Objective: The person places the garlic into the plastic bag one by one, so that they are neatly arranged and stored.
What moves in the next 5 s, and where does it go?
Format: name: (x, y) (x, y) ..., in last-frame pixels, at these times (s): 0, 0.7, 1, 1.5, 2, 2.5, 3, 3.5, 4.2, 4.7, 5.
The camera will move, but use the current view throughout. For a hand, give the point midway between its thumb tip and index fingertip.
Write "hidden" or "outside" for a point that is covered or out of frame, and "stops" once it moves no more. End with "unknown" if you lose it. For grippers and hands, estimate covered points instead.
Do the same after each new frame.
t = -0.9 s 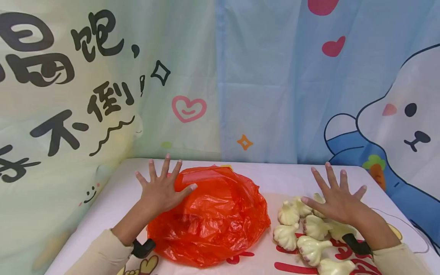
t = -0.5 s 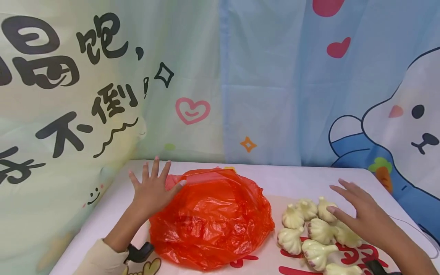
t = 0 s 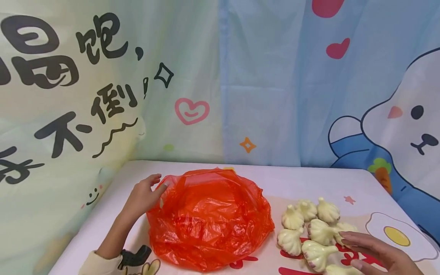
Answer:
white garlic bulb: (341, 270) (341, 270) (341, 270) outside (329, 267) (288, 233) (251, 207) (222, 198) (206, 191) (205, 185) (202, 185)
right hand: (345, 242) (348, 257) (341, 263) (342, 265) (335, 247) (294, 217) (257, 196) (227, 187) (213, 179) (212, 175) (210, 181)

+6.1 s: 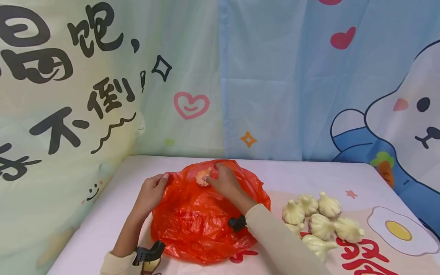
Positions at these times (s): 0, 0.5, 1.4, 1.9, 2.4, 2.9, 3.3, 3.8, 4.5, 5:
white garlic bulb: (318, 246) (318, 246) (318, 246) (318, 246) (318, 246) (315, 251) (313, 249) (315, 246) (314, 232) (287, 226)
right hand: (214, 170) (228, 171) (294, 198) (313, 219) (314, 236) (313, 240) (317, 242) (319, 239) (323, 222) (295, 215)

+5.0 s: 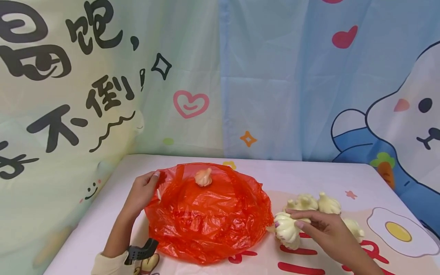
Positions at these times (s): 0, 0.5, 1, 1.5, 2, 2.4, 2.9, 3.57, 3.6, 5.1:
white garlic bulb: (287, 228) (279, 230) (270, 224) (246, 209) (224, 195) (219, 186) (215, 187) (218, 184) (217, 184) (218, 178)
right hand: (295, 216) (285, 218) (278, 213) (256, 199) (235, 186) (229, 177) (223, 179) (225, 174) stops

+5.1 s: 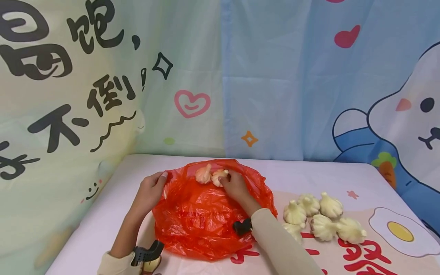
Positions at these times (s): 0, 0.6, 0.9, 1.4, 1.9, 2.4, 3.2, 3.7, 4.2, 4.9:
right hand: (226, 173) (225, 168) (222, 170) (226, 171) (242, 192) (276, 199) (293, 215) (295, 223) (295, 225) (297, 218)

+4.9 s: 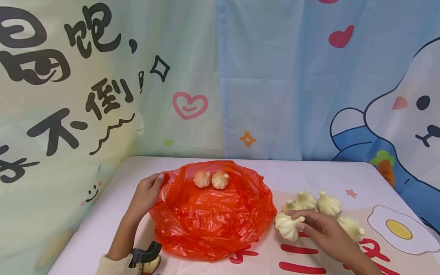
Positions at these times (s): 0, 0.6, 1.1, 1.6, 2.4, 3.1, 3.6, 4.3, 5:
white garlic bulb: (287, 226) (276, 216) (253, 206) (244, 206) (220, 192) (204, 193) (196, 196) stops
right hand: (295, 218) (285, 207) (262, 196) (250, 195) (229, 183) (212, 183) (204, 187) (202, 188) (200, 188)

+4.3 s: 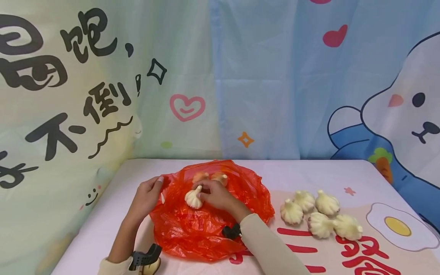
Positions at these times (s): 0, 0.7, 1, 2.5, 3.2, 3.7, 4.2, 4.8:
white garlic bulb: (291, 212) (291, 212) (291, 212) (291, 212) (291, 212) (289, 213) (288, 206) (274, 198)
right hand: (201, 189) (198, 189) (199, 187) (264, 189) (284, 193) (288, 200) (288, 191) (279, 184)

